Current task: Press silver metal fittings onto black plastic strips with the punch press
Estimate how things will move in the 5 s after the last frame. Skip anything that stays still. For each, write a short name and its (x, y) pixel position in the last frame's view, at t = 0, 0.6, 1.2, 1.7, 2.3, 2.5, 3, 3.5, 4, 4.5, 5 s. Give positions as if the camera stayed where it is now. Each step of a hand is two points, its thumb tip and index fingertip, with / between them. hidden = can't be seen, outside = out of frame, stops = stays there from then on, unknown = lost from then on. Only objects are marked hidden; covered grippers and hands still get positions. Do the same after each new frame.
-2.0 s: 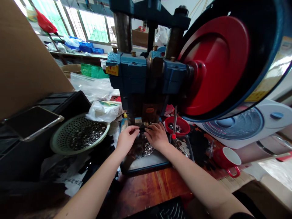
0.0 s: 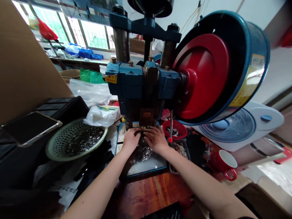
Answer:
left hand: (139, 132)/(141, 130) (138, 131)/(140, 129) (116, 151)/(116, 147) (105, 191)/(110, 179) (105, 190)/(109, 179) (103, 189)/(106, 178) (100, 187)/(103, 180) (92, 193)/(91, 183) (94, 195)/(93, 181) (102, 187)/(103, 174) (103, 184)/(106, 177)
right hand: (145, 137)/(143, 133) (151, 135)/(149, 133) (167, 141)/(162, 144) (146, 132)/(148, 131) (152, 155)/(150, 155) (149, 156)/(148, 157) (145, 132)/(144, 133) (149, 133)/(147, 133) (134, 196)/(129, 199) (129, 202)/(126, 206) (130, 202)/(126, 205)

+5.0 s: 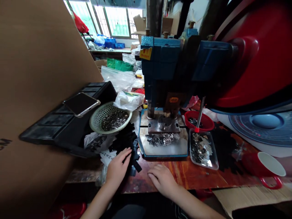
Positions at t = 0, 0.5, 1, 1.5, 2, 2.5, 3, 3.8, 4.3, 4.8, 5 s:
black plastic strip: hidden (141, 149) (154, 145) (158, 143) (161, 137) (163, 117) (163, 116) (164, 119) stops
left hand: (129, 155)/(131, 151) (135, 146)/(134, 140) (149, 144)/(147, 137) (156, 145)/(157, 147) (160, 137)/(158, 131) (162, 118)/(160, 117) (160, 117)/(159, 113) (152, 146)/(152, 143) (153, 157)/(155, 147) (154, 157)/(156, 147) (152, 156)/(156, 152)
right hand: (150, 175)/(147, 176) (155, 151)/(149, 152) (163, 145)/(156, 143) (159, 148)/(161, 151) (165, 140)/(165, 136) (167, 118)/(166, 116) (168, 118)/(167, 115) (178, 154)/(175, 153) (178, 152)/(175, 152) stops

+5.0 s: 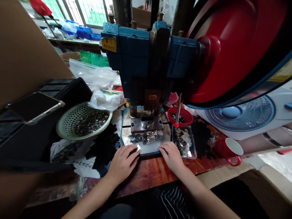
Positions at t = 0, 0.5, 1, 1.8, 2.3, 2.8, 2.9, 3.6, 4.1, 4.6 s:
small silver metal fitting: (138, 148) hidden hidden (131, 138) (133, 127) (144, 121) (146, 119) hidden hidden hidden
left hand: (136, 158)/(139, 153) (137, 157)/(140, 149) (136, 142)/(137, 140) (129, 139)/(130, 136) (134, 130)/(134, 126) (143, 121)/(143, 120) (143, 119)/(144, 117) (143, 117)/(144, 115) stops
right hand: (161, 149)/(159, 150) (161, 148)/(159, 150) (160, 147)/(158, 149) (147, 117)/(147, 119) (147, 121)/(145, 119) (154, 120)/(152, 120) (155, 119)/(152, 118) (152, 122)/(146, 119) stops

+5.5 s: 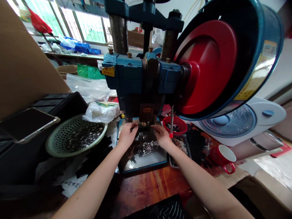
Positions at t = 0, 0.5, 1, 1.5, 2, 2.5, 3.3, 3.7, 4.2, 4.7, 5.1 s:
left hand: (137, 127)/(138, 126) (132, 166)/(132, 163) (131, 169)/(131, 163) (131, 172)/(133, 161) (133, 173)/(134, 161) (131, 174)/(135, 167) (124, 156)/(127, 151) (131, 160)/(134, 155) (97, 161)/(96, 155) (102, 159)/(103, 152) (100, 160)/(103, 154)
right hand: (156, 131)/(151, 128) (172, 136)/(165, 139) (172, 135)/(165, 139) (152, 129)/(152, 128) (167, 129)/(166, 127) (146, 159)/(145, 159) (146, 133)/(143, 131) (149, 143)/(145, 140) (143, 164)/(139, 161) (142, 166)/(138, 163) (142, 166)/(138, 164)

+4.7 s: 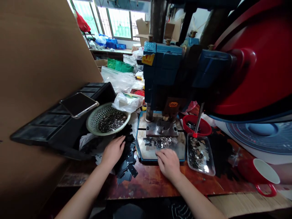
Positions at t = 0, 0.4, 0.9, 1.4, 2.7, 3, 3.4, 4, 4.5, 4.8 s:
black plastic strip: hidden hidden (138, 144) (150, 147) (163, 119) stops
small silver metal fitting: hidden hidden hidden hidden hidden hidden (151, 157) (154, 142) (157, 130) (161, 120)
left hand: (124, 142)/(125, 137) (123, 142)/(125, 138) (136, 141)/(135, 135) (148, 147)/(148, 139) (160, 121)/(160, 115) (148, 139)/(149, 136) (146, 160)/(150, 155) (151, 141)/(153, 137) (155, 128)/(156, 126) (158, 121)/(159, 120)
right hand: (159, 157)/(156, 153) (159, 157)/(155, 154) (155, 150)/(151, 149) (158, 147)/(157, 145) (167, 122)/(166, 119) (177, 139)/(174, 137) (176, 154)/(173, 148) (171, 134)/(168, 134) (164, 126)/(162, 124) (165, 126)/(163, 122)

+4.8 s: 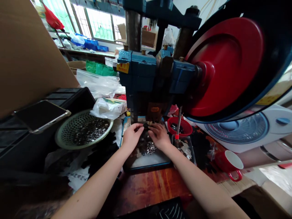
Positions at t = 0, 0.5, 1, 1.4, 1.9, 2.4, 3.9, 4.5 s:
black plastic strip: hidden hidden hidden hidden hidden hidden (129, 148) (140, 149)
left hand: (143, 127)/(143, 125) (144, 126)/(145, 126) (142, 126)/(142, 122) (128, 140)/(129, 136) (108, 165)/(106, 155) (106, 152)/(106, 148) (125, 152)/(126, 144) (136, 154)/(137, 143)
right hand: (150, 131)/(148, 127) (150, 134)/(149, 128) (159, 130)/(156, 128) (176, 135)/(168, 137) (154, 129)/(155, 127) (173, 133)/(172, 131) (152, 133)/(149, 128) (149, 145)/(143, 143)

